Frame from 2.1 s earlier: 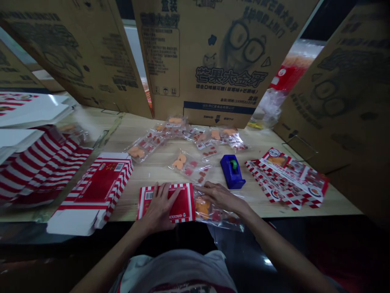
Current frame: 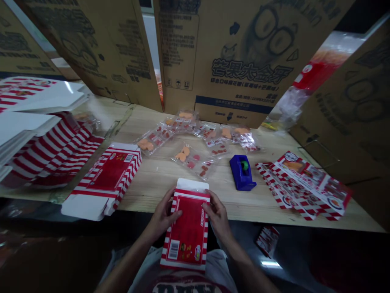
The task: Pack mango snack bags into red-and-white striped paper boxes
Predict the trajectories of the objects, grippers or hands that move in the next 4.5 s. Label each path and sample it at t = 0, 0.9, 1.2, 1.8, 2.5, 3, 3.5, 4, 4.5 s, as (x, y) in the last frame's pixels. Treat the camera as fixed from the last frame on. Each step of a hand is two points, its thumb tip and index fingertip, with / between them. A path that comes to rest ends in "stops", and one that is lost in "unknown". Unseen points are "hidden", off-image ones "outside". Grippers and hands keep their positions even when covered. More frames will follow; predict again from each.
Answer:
red-and-white striped paper box: (187, 225) (183, 235) (183, 234) (184, 237) (191, 233) (191, 234) (194, 236) (197, 240) (197, 194)
left hand: (182, 209)/(178, 188) (177, 199)/(176, 204) (176, 198)/(174, 199) (180, 203)/(179, 200) (186, 201)/(182, 199) (187, 200)/(182, 199) (194, 202)/(190, 201) (202, 208)/(199, 207) (193, 209)/(189, 189)
right hand: (205, 203)/(206, 192) (197, 202)/(197, 202) (194, 197)/(198, 199) (201, 209)/(199, 200) (251, 179)/(250, 181) (254, 190)/(252, 192) (222, 197)/(225, 199) (209, 217)/(205, 209) (231, 183)/(224, 190)

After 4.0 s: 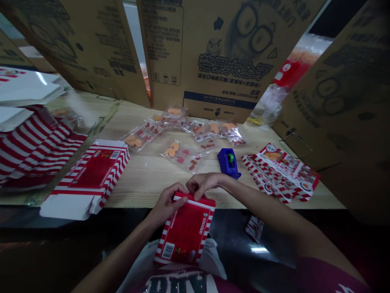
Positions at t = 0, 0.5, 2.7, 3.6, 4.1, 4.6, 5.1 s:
red-and-white striped paper box: (186, 229) (185, 186) (293, 167) stops
red-and-white striped paper box: (91, 174) (91, 174) (96, 151) (176, 193) (175, 211) (175, 211) (176, 216)
left hand: (189, 197)/(187, 197) (178, 197)/(173, 178) (115, 170)/(76, 136) (162, 179)/(162, 171) (164, 188)/(166, 178) (167, 181)/(166, 173) (168, 189)/(171, 191)
right hand: (196, 205)/(193, 199) (215, 172)/(210, 180) (209, 169)/(207, 157) (188, 188)/(185, 184) (191, 191)/(192, 177) (191, 182)/(191, 171) (191, 194)/(190, 192)

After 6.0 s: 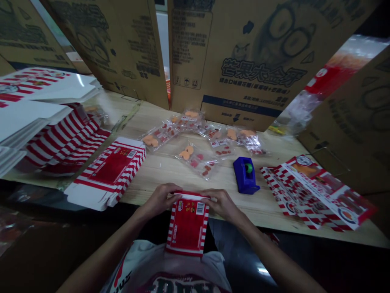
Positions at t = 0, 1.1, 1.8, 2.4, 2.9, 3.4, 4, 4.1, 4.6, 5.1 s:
red-and-white striped paper box: (188, 224) (190, 223) (183, 209) (165, 229) (168, 224) (178, 190) (176, 189) (173, 188) (174, 189) (173, 192)
clear mango snack bag: (196, 160) (196, 160) (196, 160) (196, 160) (196, 160) (207, 169) (223, 183) (227, 198) (221, 208) (222, 205)
left hand: (181, 196)/(184, 193) (181, 196)/(183, 196) (183, 175)/(181, 171) (192, 192)/(192, 192) (189, 194)/(188, 195) (158, 187)/(154, 181) (178, 207)/(189, 176) (177, 205)/(185, 174) (180, 207)/(188, 177) (178, 214)/(188, 180)
right hand: (201, 200)/(197, 197) (216, 198)/(217, 189) (259, 190)/(253, 191) (208, 202)/(211, 208) (193, 208)/(188, 204) unknown

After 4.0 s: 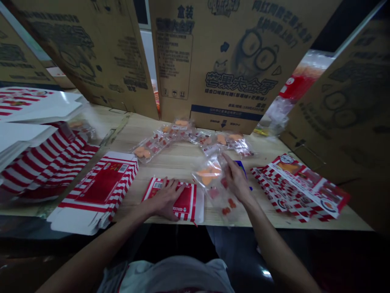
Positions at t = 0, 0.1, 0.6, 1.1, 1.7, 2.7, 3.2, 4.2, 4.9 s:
red-and-white striped paper box: (172, 200) (168, 199) (170, 201) (170, 203) (174, 205) (190, 242) (190, 245) (191, 248) (193, 246)
clear mango snack bag: (218, 188) (223, 203) (219, 214) (219, 210) hidden hidden hidden hidden hidden
left hand: (175, 219)/(185, 185) (175, 217)/(180, 183) (178, 219)/(183, 187) (176, 226)/(184, 189) (181, 225)/(185, 190) (181, 221)/(181, 209) (180, 210)/(178, 202) (184, 215)/(185, 214) (188, 210)/(185, 206)
right hand: (227, 168)/(222, 156) (231, 180)/(225, 167) (208, 200)/(196, 191) (205, 193)/(199, 192) (204, 207)/(205, 195) (204, 209)/(201, 209) (202, 210)/(201, 207) (205, 214)/(204, 213) (247, 183)/(246, 186)

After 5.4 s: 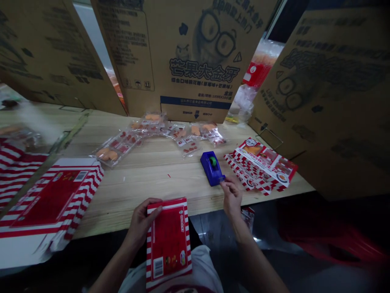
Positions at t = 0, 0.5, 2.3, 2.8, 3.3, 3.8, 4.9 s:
red-and-white striped paper box: (168, 241) (149, 232) hidden hidden (278, 158) stops
red-and-white striped paper box: (46, 203) (46, 203) (53, 198) (52, 199) (44, 186) (153, 193) (155, 221)
left hand: (163, 207)/(160, 203) (168, 200)/(168, 198) (84, 196)/(42, 184) (86, 196)/(46, 183) (76, 199)/(28, 169) (161, 210)/(141, 181) (140, 198)/(142, 181)
right hand: (223, 183)/(222, 184) (198, 199)/(200, 204) unknown

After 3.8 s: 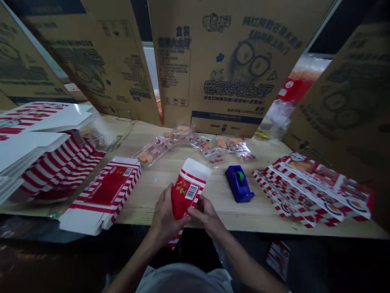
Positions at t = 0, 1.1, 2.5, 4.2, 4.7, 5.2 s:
red-and-white striped paper box: (186, 195) (186, 222) (185, 241) (183, 223) (167, 236) (165, 247)
left hand: (188, 215)/(173, 184) (173, 198)/(173, 184) (177, 208)/(177, 210) (180, 190)/(177, 188) (185, 196)/(183, 197) (188, 207)/(187, 208)
right hand: (189, 210)/(188, 194) (198, 216)/(193, 209) (201, 211)/(200, 212) (254, 193)/(253, 196) (251, 204)/(250, 208) (188, 214)/(196, 215)

